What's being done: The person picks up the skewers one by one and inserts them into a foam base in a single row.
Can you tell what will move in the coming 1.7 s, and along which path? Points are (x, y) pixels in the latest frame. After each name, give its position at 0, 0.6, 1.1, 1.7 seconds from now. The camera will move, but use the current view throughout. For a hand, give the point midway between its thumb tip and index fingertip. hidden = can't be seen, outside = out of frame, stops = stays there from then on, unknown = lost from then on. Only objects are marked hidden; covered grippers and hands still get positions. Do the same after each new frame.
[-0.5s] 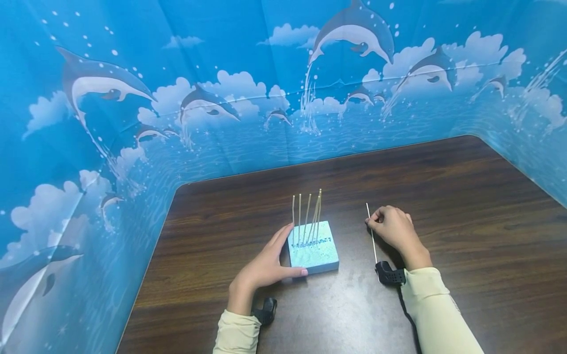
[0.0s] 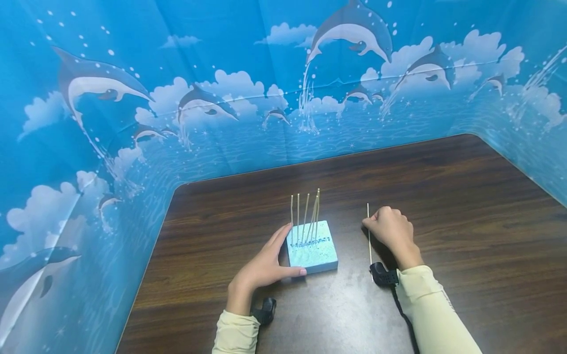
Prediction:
thin wooden skewer: (369, 234) (367, 236) (358, 219) (330, 209)
right hand: (369, 227) (365, 226) (355, 199) (331, 201)

